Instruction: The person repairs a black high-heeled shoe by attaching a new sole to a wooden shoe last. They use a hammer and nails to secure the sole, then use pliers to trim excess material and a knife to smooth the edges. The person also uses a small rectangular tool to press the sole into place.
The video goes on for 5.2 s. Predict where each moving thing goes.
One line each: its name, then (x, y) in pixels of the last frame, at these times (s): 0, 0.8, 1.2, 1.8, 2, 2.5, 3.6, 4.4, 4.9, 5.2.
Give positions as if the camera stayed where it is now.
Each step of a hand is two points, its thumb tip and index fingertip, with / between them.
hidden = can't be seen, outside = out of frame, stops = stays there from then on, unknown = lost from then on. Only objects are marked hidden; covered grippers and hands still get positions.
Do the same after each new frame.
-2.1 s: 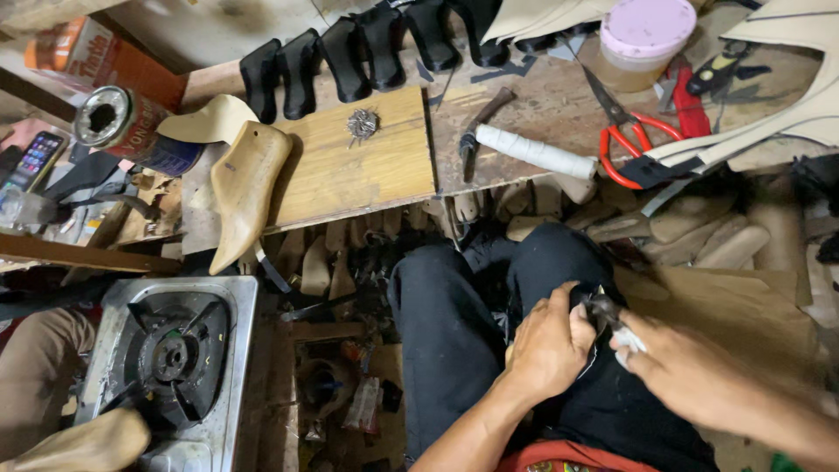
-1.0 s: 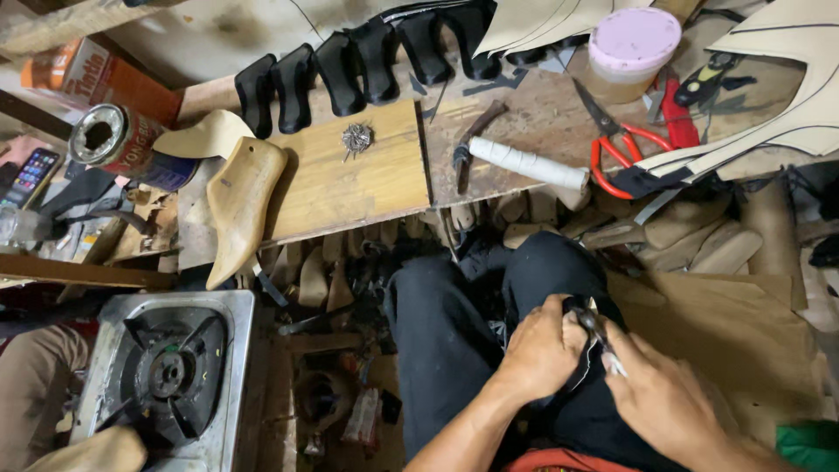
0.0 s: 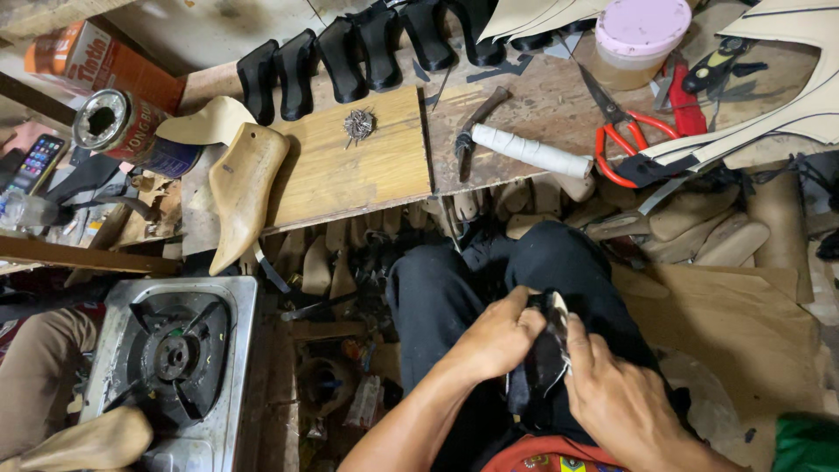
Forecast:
black shoe on a wooden last: (541, 354) (527, 343) (525, 332) (528, 332) (526, 332) (530, 330) (526, 330) (516, 348) (533, 353) (547, 353)
pincers with white-wrapped handles: (564, 344) (570, 426) (570, 426) (570, 426) (570, 426) (570, 426) (570, 426) (548, 428) (636, 386) (619, 364)
hammer with white-wrapped handle: (516, 147) (508, 145) (560, 150) (672, 343) (601, 308) (691, 380) (572, 197) (549, 159) stops
left hand: (534, 311)/(534, 302) (512, 287)/(527, 286) (489, 259)/(530, 277) (490, 256)/(537, 276) (486, 255)/(529, 266) (482, 254)/(541, 274) (523, 264)/(541, 254) (523, 307)/(530, 277) (540, 325)/(537, 309) (556, 337)/(548, 314)
right hand: (572, 369)/(573, 311) (524, 197)/(526, 164) (557, 185)/(570, 163) (592, 344)/(591, 324) (587, 333)/(590, 299) (591, 364)/(598, 352) (565, 222)/(579, 175) (576, 433)/(552, 407) (657, 420)/(581, 369) (621, 393)/(612, 377)

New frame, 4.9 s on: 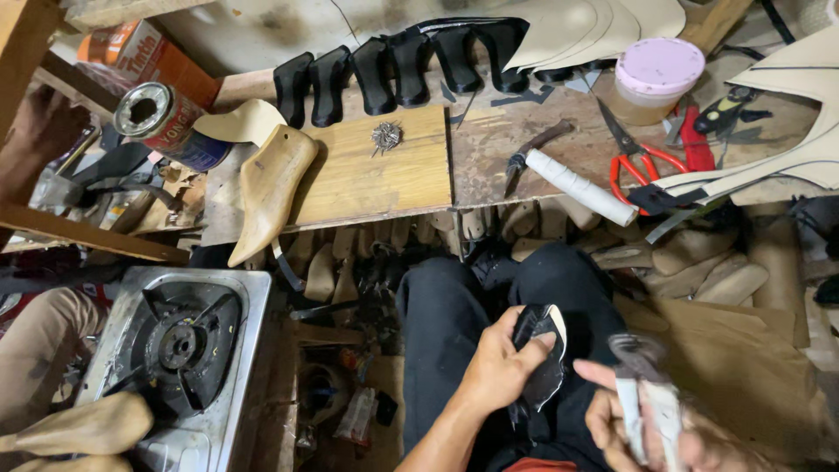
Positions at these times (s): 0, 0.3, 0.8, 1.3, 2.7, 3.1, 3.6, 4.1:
black shoe on a wooden last: (540, 367) (555, 366) (580, 363) (542, 335) (524, 342) (532, 348) (523, 365) (525, 366)
pincers with white-wrapped handles: (645, 400) (623, 385) (648, 366) (601, 339) (579, 341) (584, 368) (552, 377) (556, 398)
left hand: (549, 340)/(546, 324) (565, 351)/(558, 329) (596, 362)/(580, 331) (559, 330)/(539, 299) (528, 343)/(532, 285) (528, 341)/(518, 299) (506, 344)/(503, 307) (510, 368)/(504, 320)
right hand: (663, 437)/(589, 384) (624, 415)/(615, 400) (665, 391)/(640, 383) (618, 362)/(598, 309) (608, 358)/(569, 295) (603, 386)/(573, 321) (565, 390)/(544, 328) (561, 407)/(543, 348)

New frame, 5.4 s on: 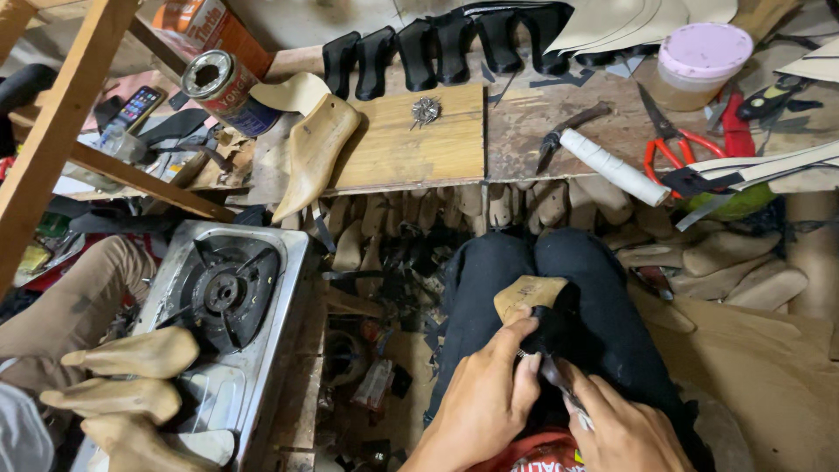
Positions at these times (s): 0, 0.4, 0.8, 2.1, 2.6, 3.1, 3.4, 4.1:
black shoe on a wooden last: (540, 325) (540, 324) (538, 326) (521, 317) (523, 339) (550, 329) stops
pincers with white-wrapped handles: (566, 393) (566, 397) (566, 413) (581, 376) (562, 421) stops
hammer with white-wrapped handle: (600, 160) (600, 160) (600, 160) (600, 160) (600, 160) (594, 159) (717, 342) (736, 337)
left hand: (534, 361)/(532, 320) (535, 362)/(529, 322) (525, 363)/(519, 333) (486, 321)/(489, 315) (531, 286)/(509, 280) (569, 258)/(572, 257) (538, 233)/(572, 259) (543, 237)/(579, 263)
right hand: (574, 414)/(564, 355) (573, 417)/(564, 365) (561, 429)/(548, 392) (542, 383)/(549, 379) (579, 362)/(581, 341) (584, 166)/(588, 142) (752, 343)/(738, 315) (693, 349)/(678, 324)

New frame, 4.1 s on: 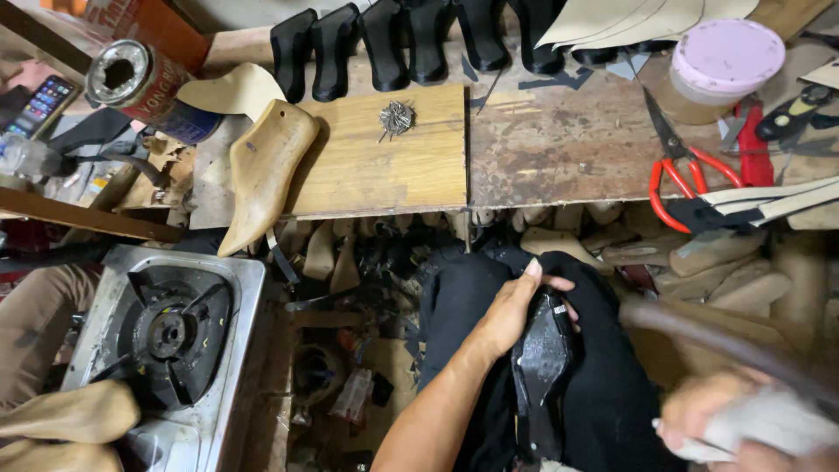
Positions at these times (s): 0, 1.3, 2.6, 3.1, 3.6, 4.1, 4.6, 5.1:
black shoe on a wooden last: (541, 364) (543, 362) (503, 326) (500, 315) (534, 354) (533, 346) (515, 349) (515, 360)
hammer with white-wrapped handle: (754, 413) (612, 203) (604, 188) stops
left hand: (533, 266)/(571, 291) (522, 258)/(570, 276) (481, 322)/(508, 304) (501, 315)/(459, 276) (529, 378)/(503, 311) (495, 415)/(483, 336) (481, 402)/(484, 331) (492, 416)/(494, 356)
right hand: (703, 421)/(686, 388) (606, 220)/(616, 177) (607, 394)/(617, 346) (551, 466)/(542, 435) (541, 417)/(526, 402) (537, 395)/(533, 376) (532, 370)/(526, 359) (534, 381)/(531, 369)

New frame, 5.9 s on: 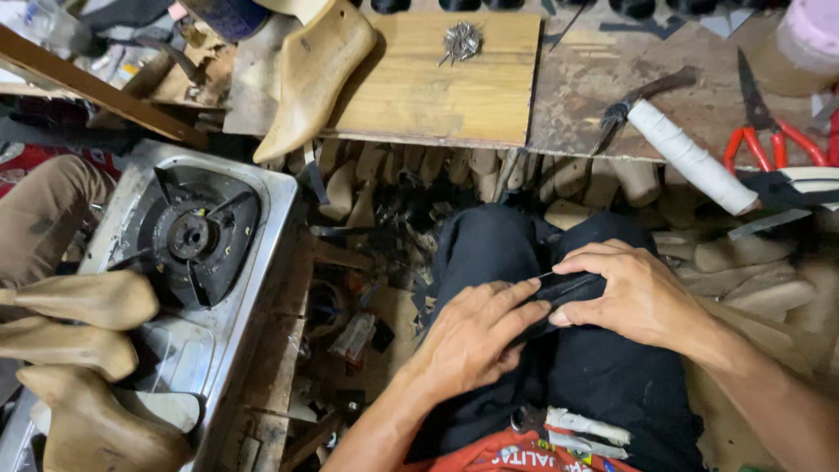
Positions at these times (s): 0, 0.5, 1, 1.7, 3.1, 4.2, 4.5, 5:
black shoe on a wooden last: (561, 296) (580, 275) (575, 267) (576, 273) (595, 293) (564, 303) (587, 299) (570, 293)
pincers with white-wrapped handles: (574, 430) (574, 430) (574, 430) (574, 430) (620, 410) (610, 264) (527, 88) (557, 49)
hammer with white-wrapped handle: (675, 147) (671, 137) (704, 382) (666, 369) (687, 160) stops
left hand: (510, 351)/(543, 304) (537, 317)/(524, 249) (529, 309)/(517, 239) (526, 317)/(511, 235) (548, 340)/(536, 275) (513, 352)/(520, 289) (558, 314)/(589, 267) (555, 306)/(582, 270)
right hand: (560, 320)/(562, 272) (658, 154)/(678, 122) (689, 384)/(664, 375) (610, 360)/(620, 328) (598, 435)/(574, 376) (617, 289)/(594, 242) (544, 105)/(536, 94) (569, 53)/(564, 28)

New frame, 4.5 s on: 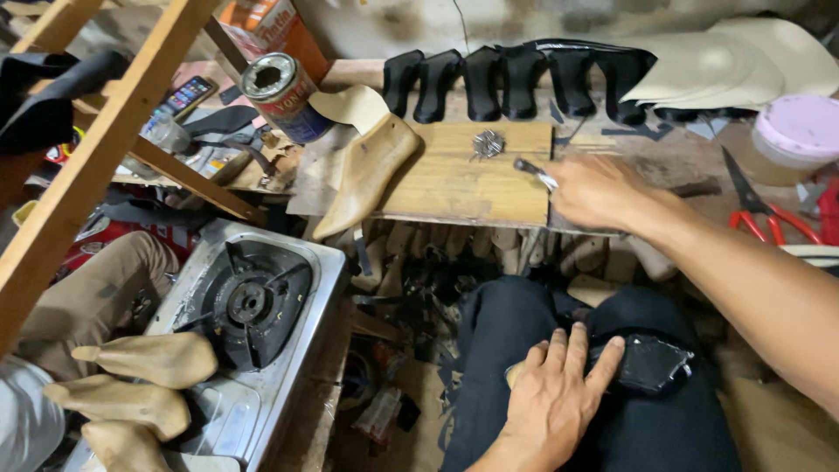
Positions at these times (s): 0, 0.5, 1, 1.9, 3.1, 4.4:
black shoe on a wooden last: (616, 364) (600, 359) (570, 337) (553, 372) (534, 361) (552, 384)
pincers with white-wrapped handles: (545, 180) (568, 149) (602, 175) stops
left hand: (590, 379)/(615, 334) (587, 372)/(609, 336) (540, 367)/(528, 298) (504, 327)/(553, 332) (475, 324)/(527, 320) (468, 334)/(538, 324)
right hand: (561, 193)/(553, 184) (578, 152)/(572, 133) (669, 271)/(662, 248) outside/(616, 453) outside/(611, 444) outside/(619, 387)

